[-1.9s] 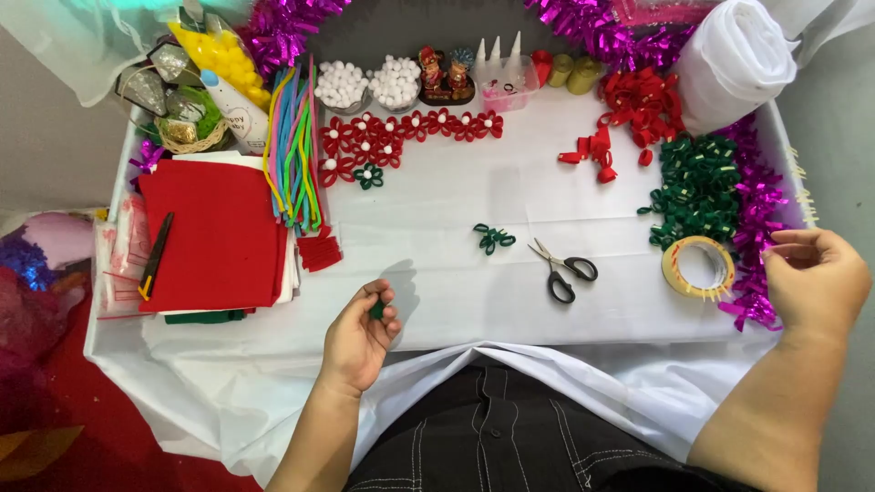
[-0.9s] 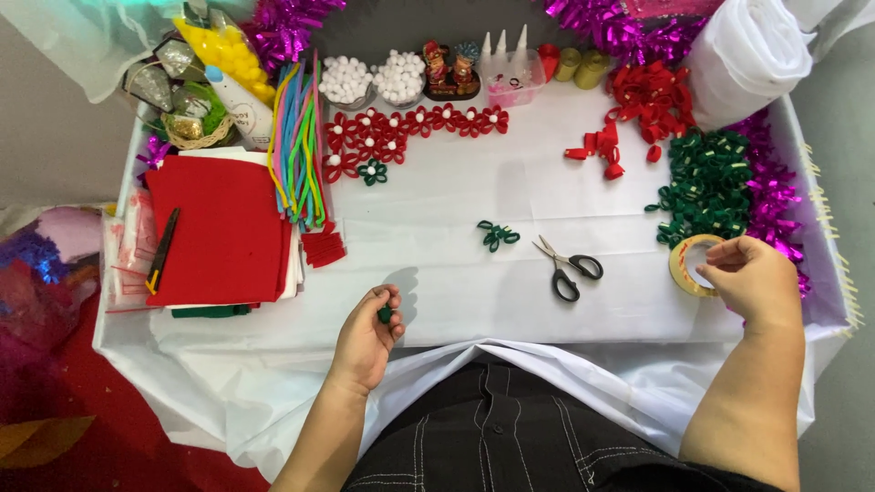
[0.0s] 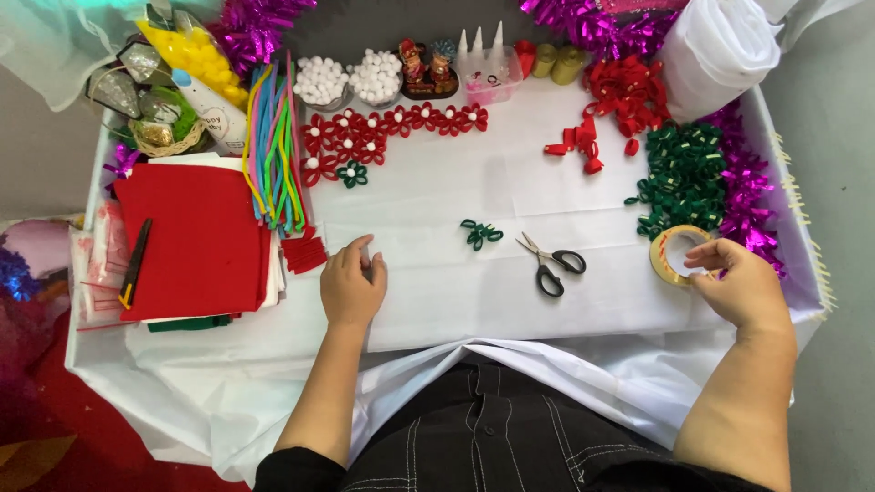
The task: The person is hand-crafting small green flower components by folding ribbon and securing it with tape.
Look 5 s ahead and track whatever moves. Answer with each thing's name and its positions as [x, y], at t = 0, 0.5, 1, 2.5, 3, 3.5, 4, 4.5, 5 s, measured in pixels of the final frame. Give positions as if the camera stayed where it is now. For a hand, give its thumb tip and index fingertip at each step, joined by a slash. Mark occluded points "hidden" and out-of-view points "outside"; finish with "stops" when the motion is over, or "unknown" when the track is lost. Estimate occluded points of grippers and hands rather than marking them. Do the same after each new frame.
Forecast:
green ribbon loop: hidden hidden hidden [368, 272] [450, 304] [452, 309] [453, 305] [443, 305] [423, 306]
small strip of yellowish tape: hidden hidden hidden [657, 249] [516, 306] [513, 305] [529, 305] [506, 299] [494, 313]
left hand: [376, 256]/[371, 240] [377, 258]/[374, 244] [377, 257]/[373, 244] [384, 258]/[380, 239] [516, 315]/[505, 287] [505, 310]/[505, 301] [519, 324]/[509, 291] [497, 303]/[496, 294] [486, 307]/[477, 287]
right hand: [701, 282]/[690, 261] [683, 280]/[683, 265] [685, 285]/[687, 262] [666, 255]/[675, 230] [515, 310]/[535, 278] [515, 315]/[529, 271] [536, 312]/[548, 275] [541, 283]/[551, 250] [564, 285]/[582, 265]

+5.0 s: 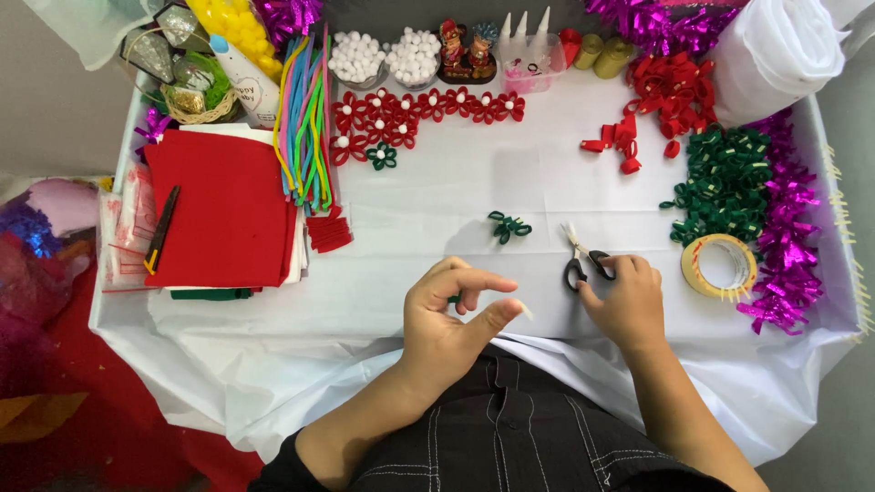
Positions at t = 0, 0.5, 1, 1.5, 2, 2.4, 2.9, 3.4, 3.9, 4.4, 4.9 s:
small black-handled scissors: [582, 260] [608, 267] [551, 363] [550, 365] [545, 365] [544, 366] [545, 367] [550, 374] [610, 254] [579, 251] [579, 251]
green ribbon loop: [454, 298] [455, 303] [456, 310] [459, 314] [460, 314] [462, 314] [466, 310] [475, 307] [453, 297] hidden hidden
small strip of yellowish tape: [526, 312] [501, 377] [517, 313] [519, 313] [518, 312] [517, 313] [515, 315] [508, 306] [500, 255] [535, 299] [540, 299]
left hand: [519, 304]/[511, 283] [484, 360]/[495, 348] [506, 312]/[515, 298] [508, 313]/[518, 308] [508, 312]/[518, 309] [506, 314]/[516, 312] [506, 317]/[516, 317] [502, 314]/[517, 307] [472, 324]/[496, 254] [449, 322]/[538, 297] [474, 334]/[544, 302]
right hand: [584, 285]/[605, 266] [586, 278]/[623, 272] [544, 404]/[573, 360] [539, 399]/[567, 368] [534, 397]/[559, 370] [536, 399]/[555, 376] [537, 400]/[555, 380] [561, 408]/[560, 390] [609, 273]/[637, 273] [573, 270]/[577, 251] [557, 309]/[549, 298]

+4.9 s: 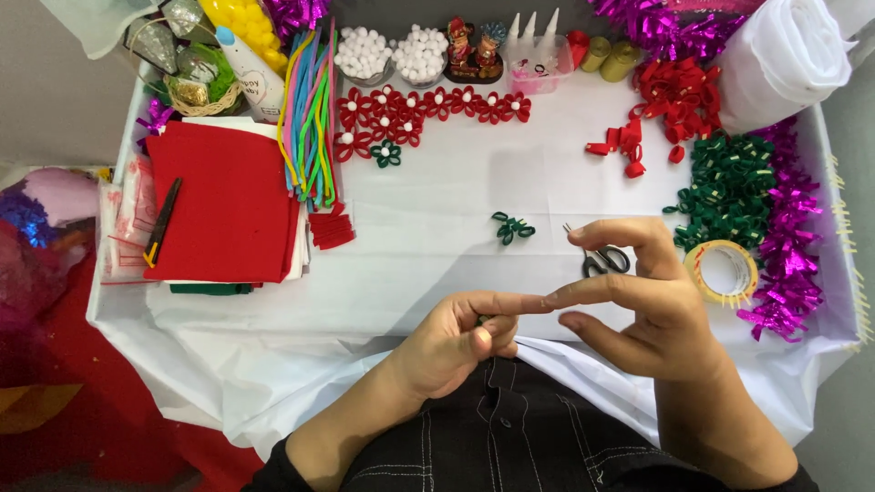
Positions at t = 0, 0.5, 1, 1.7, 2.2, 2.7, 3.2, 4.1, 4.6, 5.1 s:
small strip of yellowish tape: [545, 302] [530, 395] [535, 397] [534, 400] [529, 384] [524, 369] [520, 354] [530, 354] [534, 358] hidden
left hand: [480, 336]/[548, 305] [526, 399]/[539, 307] [534, 401]/[539, 312] [533, 406]/[539, 325] [510, 363]/[532, 350] [526, 369]/[533, 358] [522, 346]/[526, 342] [534, 353]/[532, 340] [538, 355]/[532, 343] [539, 372]/[544, 338]
right hand: [562, 312]/[555, 301] [544, 308]/[554, 303] [553, 312]/[564, 316] [542, 319]/[554, 337] [538, 353]/[579, 342] [538, 380]/[583, 349] [530, 355]/[569, 347] [540, 347]/[563, 343] [539, 348]/[563, 345] [562, 330]/[556, 344]

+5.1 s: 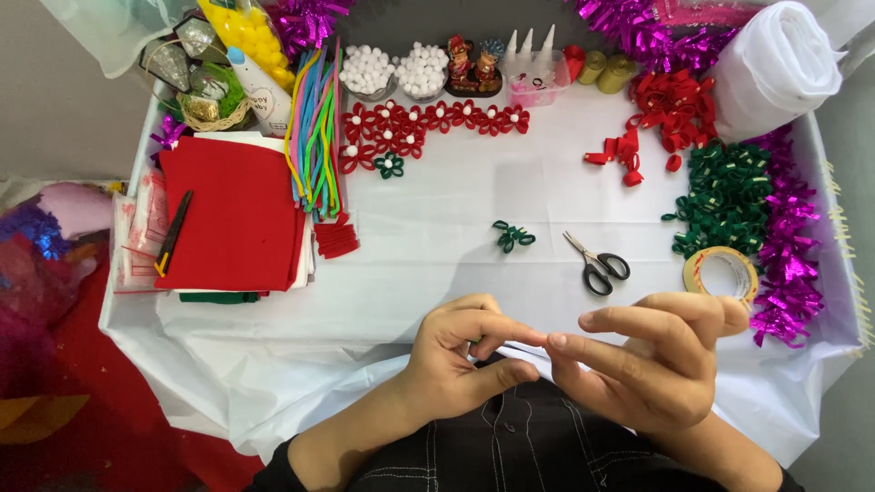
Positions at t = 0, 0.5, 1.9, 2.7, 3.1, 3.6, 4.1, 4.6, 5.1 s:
green ribbon loop: hidden [470, 331] [502, 335] [510, 333] [510, 288] [510, 274] [515, 272] [515, 276] [513, 285]
small strip of yellowish tape: hidden hidden [518, 342] hidden hidden [516, 272] [515, 273] [510, 278] hidden
left hand: [536, 372]/[541, 340] [521, 353]/[535, 318] [502, 342]/[509, 298] [497, 338]/[532, 297] [524, 297]/[536, 240] [529, 288]/[525, 220] [523, 287]/[486, 215] [514, 276]/[493, 232] [515, 280]/[503, 244]
right hand: [558, 332]/[553, 345] [557, 308]/[560, 322] [521, 333]/[529, 344] [520, 327]/[536, 337] [516, 287]/[513, 278] [526, 271]/[549, 258] [526, 279]/[541, 263] [520, 286]/[532, 267] [515, 285]/[539, 273]

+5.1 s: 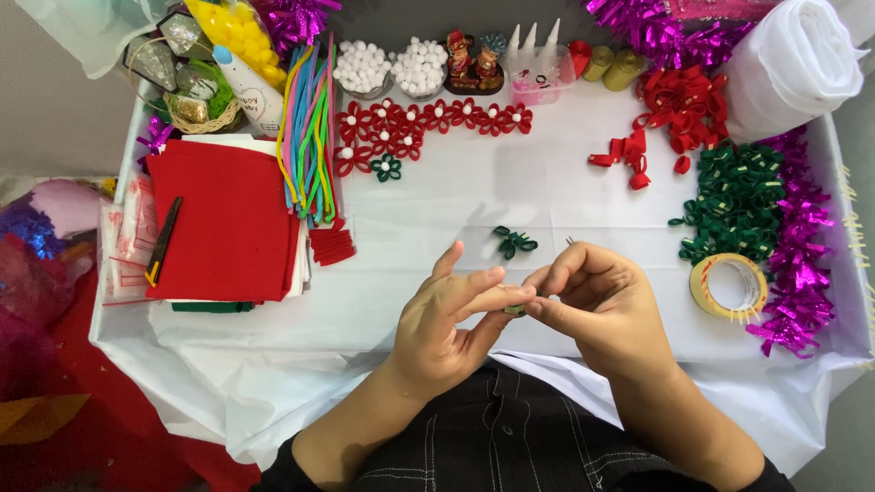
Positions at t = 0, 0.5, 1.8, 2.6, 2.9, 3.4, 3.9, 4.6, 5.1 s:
green ribbon loop: [515, 309] [527, 296] [542, 328] [535, 328] [525, 314] [478, 274] [484, 276] [493, 285] [494, 286]
green ribbon loop: [529, 245] [529, 245] [529, 245] [529, 245] [529, 245] [528, 244] [543, 248] [569, 300] [566, 300]
left hand: [517, 304]/[504, 270] [528, 326]/[467, 261] [531, 349]/[504, 247] [524, 337]/[511, 247] [511, 318]/[494, 237] [466, 278]/[442, 222] [471, 283]/[446, 224] [478, 293]/[454, 230] [479, 292]/[453, 229]
right hand: [517, 307]/[542, 294] [531, 309]/[578, 297] [535, 336]/[582, 323] [533, 340]/[565, 309] [551, 273]/[570, 262] [535, 256]/[536, 240] [551, 256]/[548, 240] [563, 312]/[586, 289] [588, 306]/[582, 294]

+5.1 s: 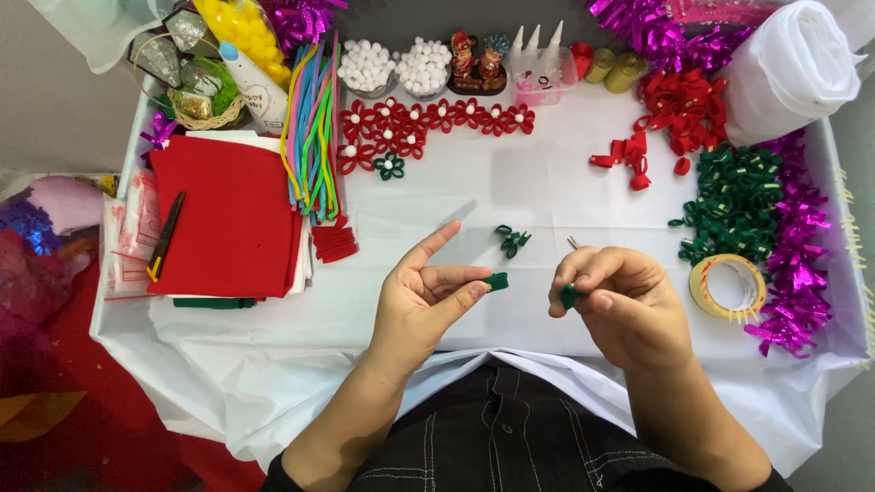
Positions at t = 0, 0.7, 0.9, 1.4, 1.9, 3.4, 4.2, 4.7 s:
green ribbon loop: [496, 282] [501, 288] [509, 292] [510, 305] [510, 303] [512, 323] [503, 331] [507, 324]
green ribbon loop: [569, 295] [552, 309] [528, 315] [513, 314] [514, 310] [512, 328] [500, 338] [505, 331]
left hand: [482, 287]/[456, 226] [488, 295]/[460, 231] [498, 301]/[467, 228] [505, 313]/[485, 237] [505, 311]/[487, 237] [518, 344]/[463, 235] [499, 345]/[443, 279] [505, 341]/[483, 305]
right hand: [590, 302]/[584, 290] [555, 319]/[572, 271] [533, 319]/[545, 267] [520, 314]/[527, 256] [517, 308]/[529, 244] [543, 322]/[548, 308] [519, 363]/[514, 337] [515, 355]/[513, 341]

